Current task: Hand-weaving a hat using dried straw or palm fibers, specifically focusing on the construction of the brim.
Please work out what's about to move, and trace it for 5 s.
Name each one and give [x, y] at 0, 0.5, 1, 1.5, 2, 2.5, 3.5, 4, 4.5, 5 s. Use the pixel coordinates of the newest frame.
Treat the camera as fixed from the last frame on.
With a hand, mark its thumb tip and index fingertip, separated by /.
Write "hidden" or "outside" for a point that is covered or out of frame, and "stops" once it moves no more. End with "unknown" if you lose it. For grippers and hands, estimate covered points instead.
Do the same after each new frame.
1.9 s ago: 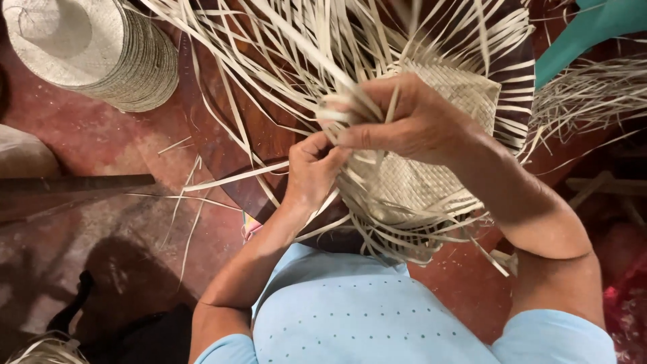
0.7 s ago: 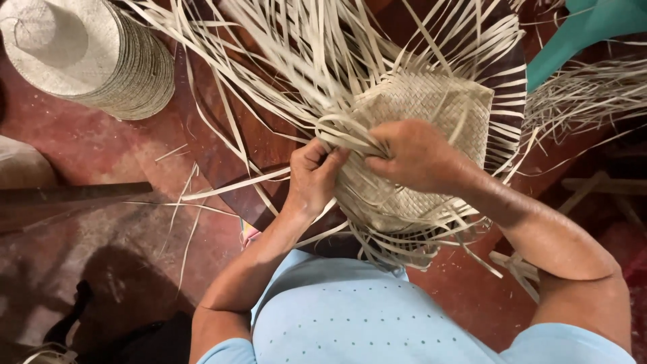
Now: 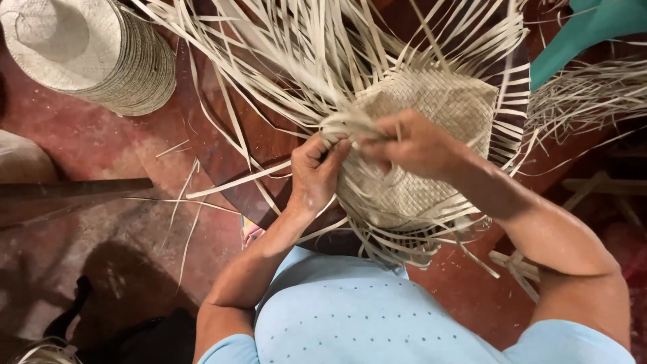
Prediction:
left hand: [352, 141]/[352, 146] [357, 142]/[360, 136] [348, 136]/[351, 136] [347, 137]/[354, 130] [346, 133]/[344, 157] [357, 137]/[356, 143] [303, 78]/[311, 90] [313, 138]/[320, 140] [348, 141]/[338, 127] [348, 134]/[333, 126]
right hand: [366, 150]/[373, 167] [362, 136]/[377, 143] [359, 128]/[369, 123] [339, 115]/[349, 122] [368, 161]/[372, 168] [372, 321]/[338, 244] [384, 202]/[401, 201] [383, 195]/[402, 201] [358, 157]/[342, 143] [348, 145]/[343, 133]

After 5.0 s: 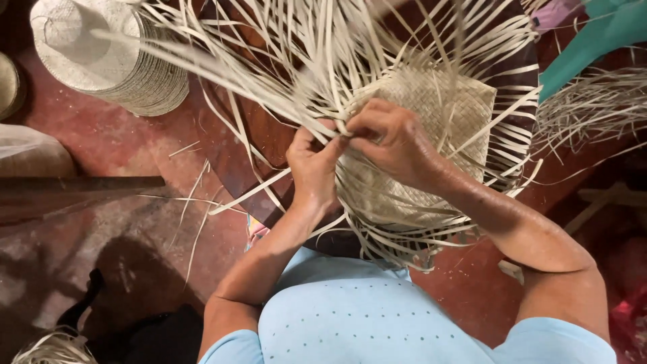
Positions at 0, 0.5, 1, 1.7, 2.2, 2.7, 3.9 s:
left hand: [347, 134]/[333, 126] [352, 115]/[344, 125] [275, 115]/[311, 151] [44, 169]/[35, 175] [324, 136]/[314, 142] [321, 146]/[314, 146] [335, 157]/[335, 155]
right hand: [347, 144]/[342, 133] [312, 185]/[314, 179] [297, 253]/[319, 251] [340, 137]/[334, 126] [366, 146]/[362, 136] [356, 181]/[364, 148] [327, 138]/[338, 154]

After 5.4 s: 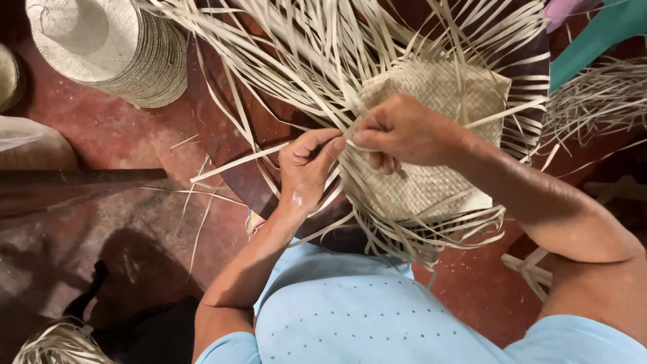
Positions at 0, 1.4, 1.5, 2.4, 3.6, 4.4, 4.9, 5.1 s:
left hand: [347, 138]/[347, 134] [334, 131]/[339, 143] [350, 130]/[352, 137] [348, 130]/[353, 134] [346, 128]/[350, 140] [368, 123]/[370, 133] [361, 129]/[361, 130] [360, 128]/[361, 132]
right hand: [358, 137]/[369, 155] [354, 159]/[359, 165] [353, 164]/[357, 165] [373, 144]/[364, 147] [355, 127]/[372, 133] [367, 158]/[396, 166] [372, 142]/[389, 152] [375, 147]/[390, 160]

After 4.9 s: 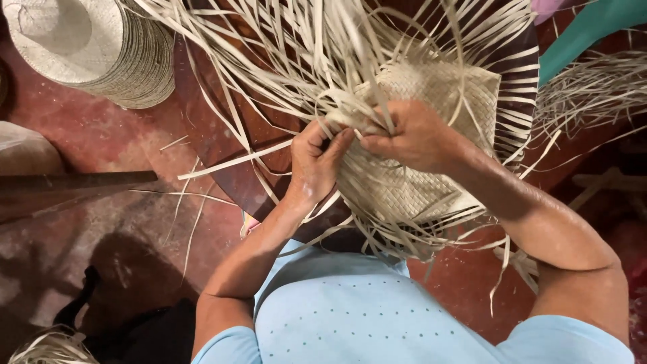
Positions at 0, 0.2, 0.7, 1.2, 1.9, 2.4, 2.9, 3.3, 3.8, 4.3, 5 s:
left hand: [354, 130]/[354, 130] [353, 129]/[354, 133] [345, 124]/[342, 147] [344, 124]/[351, 111] [339, 121]/[344, 136] [353, 123]/[352, 131] [228, 48]/[219, 74] [320, 139]/[317, 133] [345, 120]/[333, 111] [342, 108]/[336, 110] [370, 202]/[375, 206]
right hand: [365, 143]/[383, 152] [368, 148]/[383, 160] [353, 117]/[372, 124] [341, 115]/[355, 122] [392, 152]/[404, 155] [335, 188]/[337, 160] [380, 191]/[404, 194] [401, 187]/[406, 188] [359, 140]/[345, 117] [344, 127]/[341, 124] [354, 159]/[382, 161]

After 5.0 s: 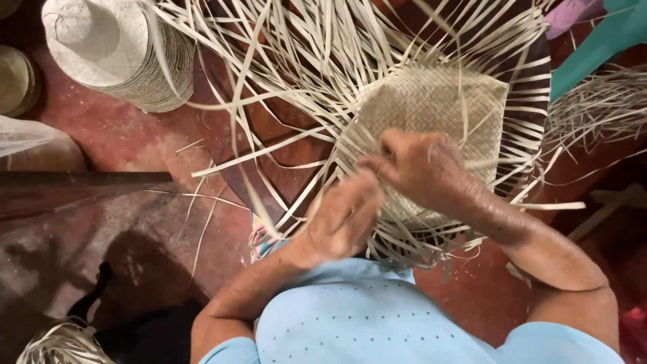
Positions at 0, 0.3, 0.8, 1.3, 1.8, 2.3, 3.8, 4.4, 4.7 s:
left hand: [376, 204]/[381, 208] [332, 140]/[321, 139] [339, 152]/[338, 146] [341, 152]/[340, 146] [333, 148]/[335, 139] [340, 144]/[344, 141] [343, 140]/[344, 137] [348, 139]/[356, 134] [343, 140]/[343, 146]
right hand: [361, 161]/[389, 165] [356, 193]/[379, 170] [364, 193]/[379, 167] [329, 139]/[343, 144] [330, 131]/[340, 137] [334, 130]/[353, 134] [366, 157]/[359, 161] [338, 120]/[329, 133] [339, 119]/[357, 134]

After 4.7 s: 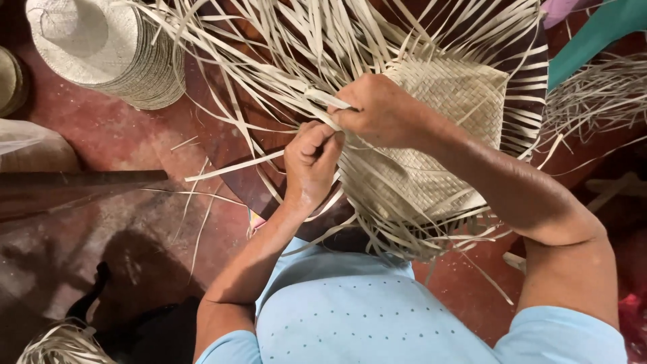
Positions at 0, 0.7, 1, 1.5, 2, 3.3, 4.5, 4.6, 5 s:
left hand: [341, 136]/[341, 142] [345, 132]/[350, 133] [351, 129]/[353, 132] [349, 129]/[349, 132] [364, 130]/[362, 126] [345, 129]/[347, 135] [357, 117]/[361, 116] [354, 117]/[359, 117] [359, 123]/[361, 118]
right hand: [336, 114]/[355, 129] [363, 147]/[378, 145] [358, 151]/[377, 150] [368, 148]/[375, 156] [349, 124]/[359, 133] [333, 105]/[353, 119] [364, 132]/[372, 145] [368, 135]/[373, 147] [362, 113]/[372, 127]

